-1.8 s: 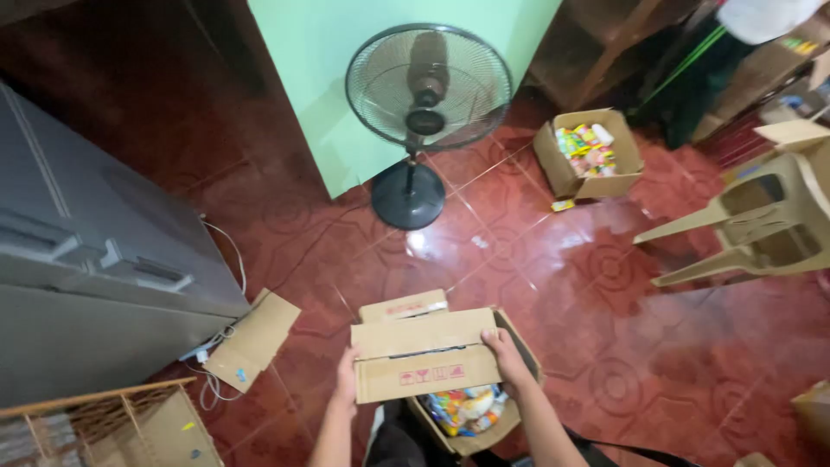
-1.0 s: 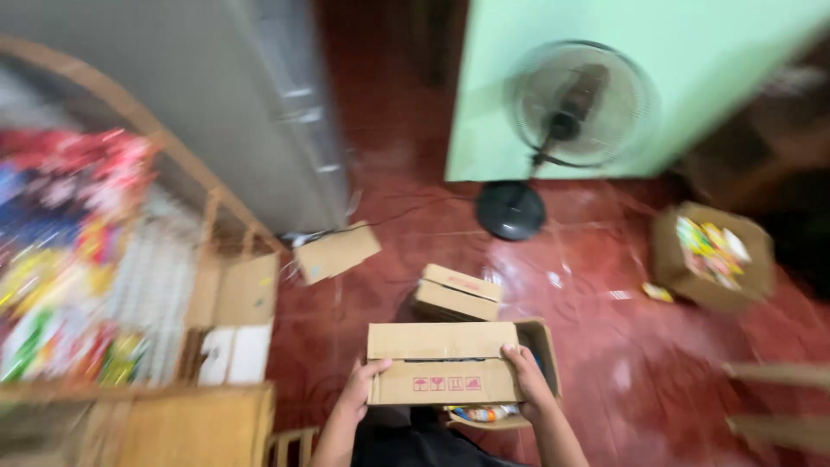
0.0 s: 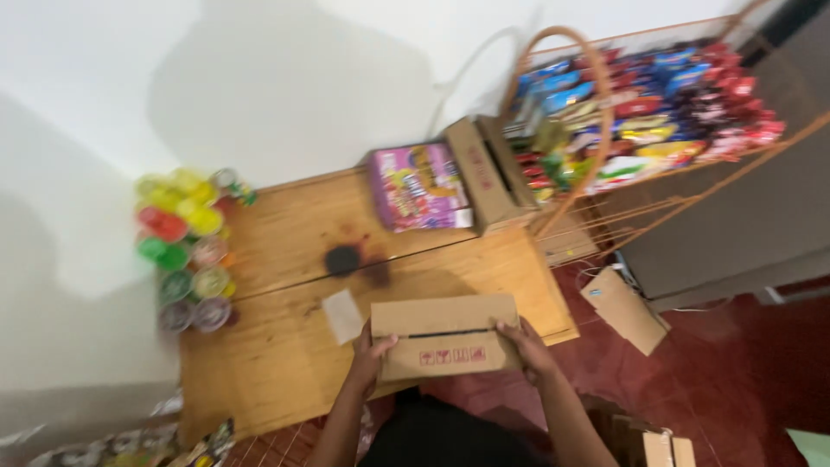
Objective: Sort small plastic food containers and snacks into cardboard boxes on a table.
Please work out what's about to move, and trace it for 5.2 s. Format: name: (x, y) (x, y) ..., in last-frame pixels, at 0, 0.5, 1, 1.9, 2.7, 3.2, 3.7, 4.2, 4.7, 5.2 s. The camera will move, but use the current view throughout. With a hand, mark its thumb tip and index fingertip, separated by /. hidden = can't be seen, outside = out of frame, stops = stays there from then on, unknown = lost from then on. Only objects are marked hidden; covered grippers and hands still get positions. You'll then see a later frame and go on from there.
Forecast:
brown cardboard box of jelly cups: (445, 337) (419, 326) (419, 296) (421, 310) (418, 307) (422, 306) (420, 307) (409, 297) (408, 301) (408, 306)
left hand: (394, 339)/(381, 312) (370, 327)/(354, 312) (375, 309)/(358, 296) (392, 347)/(380, 351) (369, 330)/(354, 312) (354, 331)/(355, 322) (390, 317)/(367, 293) (383, 294)/(363, 270) stops
right hand: (500, 323)/(498, 316) (464, 306)/(462, 299) (464, 277)/(461, 267) (474, 323)/(485, 322) (467, 304)/(478, 293) (500, 282)/(512, 267) (437, 316)/(435, 302) (427, 284)/(427, 274) (423, 287)/(423, 280) (423, 290)/(427, 284)

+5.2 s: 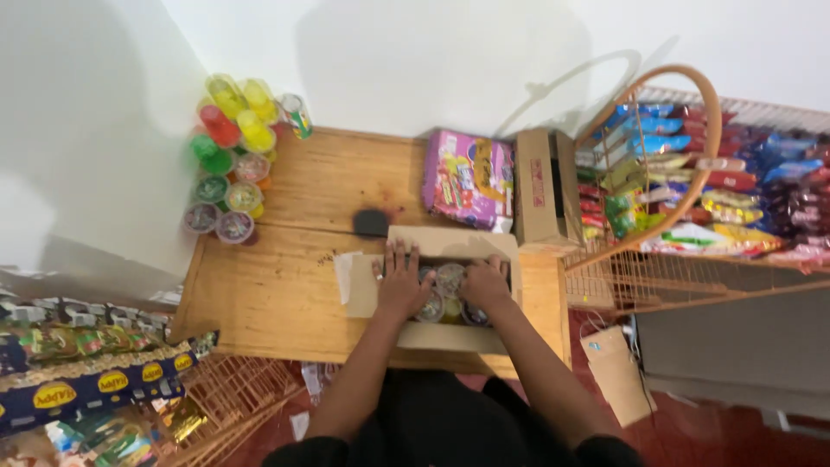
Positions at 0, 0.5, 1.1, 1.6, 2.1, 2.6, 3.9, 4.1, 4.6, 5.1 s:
small white plastic packet: hidden hidden hidden hidden hidden hidden (512, 258) (500, 264) (469, 169) (469, 169)
left hand: (433, 273)/(414, 241) (434, 276)/(414, 245) (432, 275)/(414, 244) (429, 273)/(410, 243) (429, 273)/(410, 243) (429, 273)/(409, 242) (429, 277)/(411, 245) (431, 277)/(412, 246) (432, 278)/(413, 248) (398, 269)/(381, 248)
right hand: (465, 283)/(470, 279) (464, 276)/(465, 275) (466, 279)/(472, 273) (449, 266)/(465, 269) (447, 268)/(469, 268) (454, 267)/(472, 258) (542, 266)/(538, 268) (527, 276)/(528, 276) (486, 256)/(482, 254) (449, 293)/(450, 288)

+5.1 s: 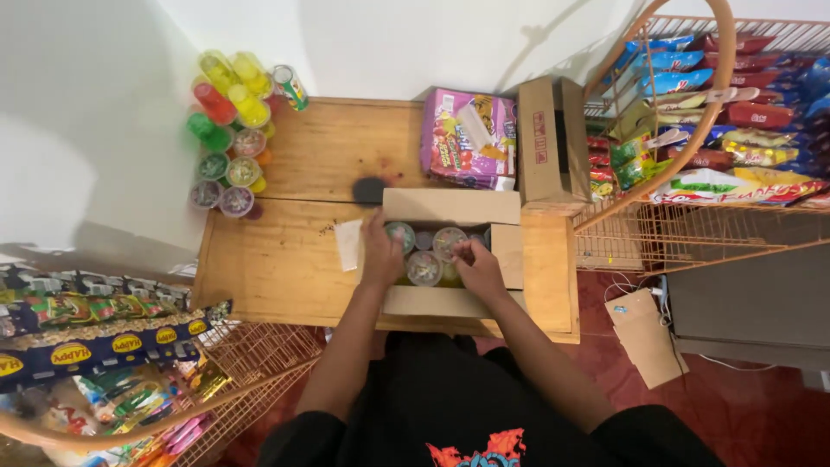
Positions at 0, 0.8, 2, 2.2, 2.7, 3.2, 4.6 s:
green jelly cup: (399, 237) (408, 232) (434, 285) (408, 265) (340, 194) (284, 148) (262, 145)
left hand: (402, 235)/(385, 214) (395, 231)/(388, 233) (452, 311)/(430, 263) (420, 284)/(399, 246) (299, 175)/(299, 178) (257, 161)/(248, 151) (416, 258)/(416, 246)
right hand: (454, 257)/(456, 252) (440, 273)/(447, 253) (422, 316)/(428, 265) (398, 278)/(402, 250) (311, 197)/(322, 183) (250, 134)/(257, 114) (442, 256)/(447, 246)

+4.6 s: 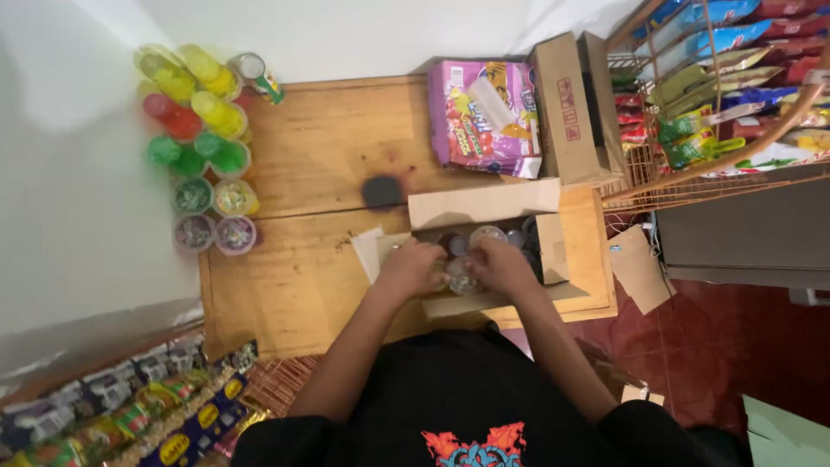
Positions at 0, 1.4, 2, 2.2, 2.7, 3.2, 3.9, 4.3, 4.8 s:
orange jelly cup: (462, 275) (370, 226) (223, 196) (187, 195) (170, 180) stops
left hand: (447, 276)/(443, 259) (343, 256)/(324, 225) (214, 212)/(204, 215) (201, 211)/(194, 201) (187, 214)/(182, 206) (302, 194)/(307, 188) (481, 221)/(483, 215) (477, 231)/(472, 218) (475, 223)/(469, 219)
right hand: (470, 264)/(473, 251) (370, 247)/(377, 230) (204, 203)/(218, 192) (150, 196)/(170, 185) (195, 202)/(194, 189) (309, 211)/(307, 208) (507, 225)/(513, 221) (502, 244)/(511, 239) (497, 244)/(502, 242)

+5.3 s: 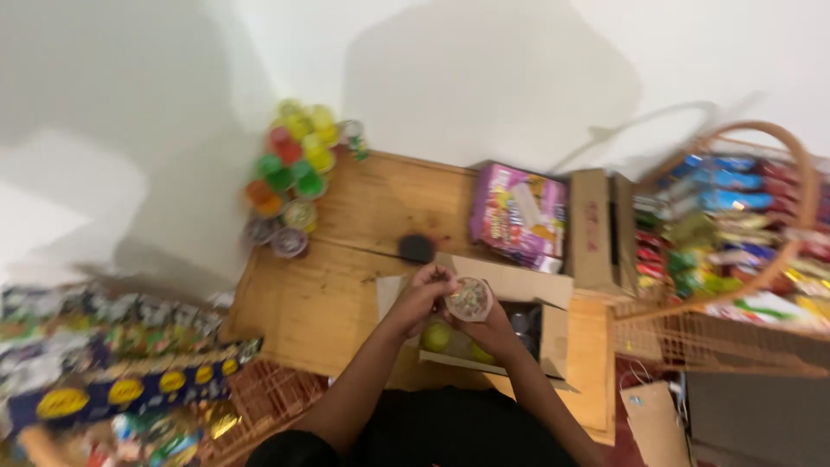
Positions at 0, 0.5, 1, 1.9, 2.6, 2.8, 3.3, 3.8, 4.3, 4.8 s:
orange jelly cup: (468, 300) (372, 275) (298, 221) (295, 210) stops
purple jelly cup: (523, 353) (523, 353) (523, 353) (523, 353) (523, 353) (523, 353) (521, 355) (501, 320) (369, 274) (274, 255)
left hand: (453, 284)/(449, 281) (342, 261)/(346, 265) (283, 223)/(271, 217) (307, 230)/(299, 216) (500, 331)/(502, 319) (518, 353)/(524, 334) (515, 340)/(515, 326) (483, 305)/(465, 290) (370, 302)/(349, 257) (252, 252)/(247, 255)
right hand: (452, 315)/(459, 285) (357, 290)/(370, 255) (297, 212)/(298, 202) (333, 225)/(335, 226) (533, 337)/(547, 325) (562, 352)/(576, 335) (549, 371)/(560, 353) (486, 336)/(498, 307) (365, 287)/(368, 263) (261, 261)/(266, 256)

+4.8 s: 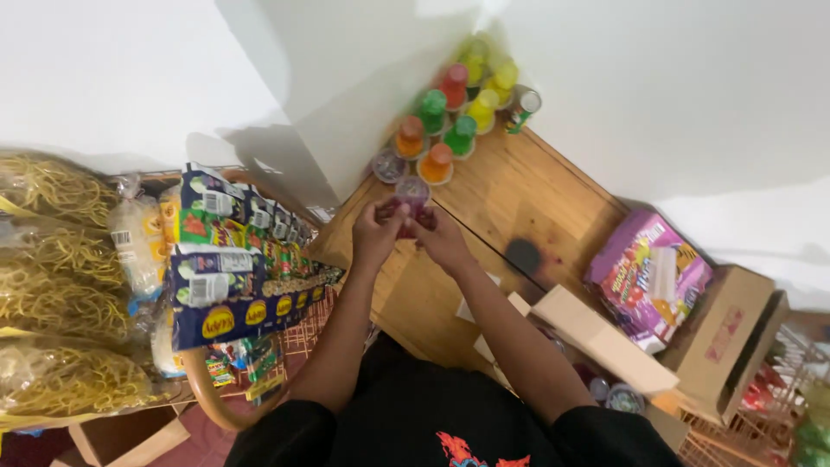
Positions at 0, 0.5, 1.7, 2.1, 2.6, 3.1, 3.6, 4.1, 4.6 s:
purple jelly cup: (410, 208) (391, 156) stops
purple jelly cup: (624, 400) (624, 400) (624, 400) (624, 400) (624, 400) (628, 410) (632, 421) (655, 417) (630, 388)
left hand: (407, 210)/(395, 205) (385, 172)/(389, 168) (382, 167)/(390, 171) (395, 194)/(395, 196) (438, 209)/(438, 213) (604, 398)/(609, 390) (644, 430)/(647, 417) (672, 427)/(661, 412) (681, 399)/(683, 409)
right hand: (408, 222)/(411, 215) (399, 162)/(392, 157) (402, 193)/(402, 164) (426, 199)/(437, 192) (468, 237)/(465, 232) (642, 398)/(647, 393) outside/(666, 460) outside (671, 445)/(671, 415)

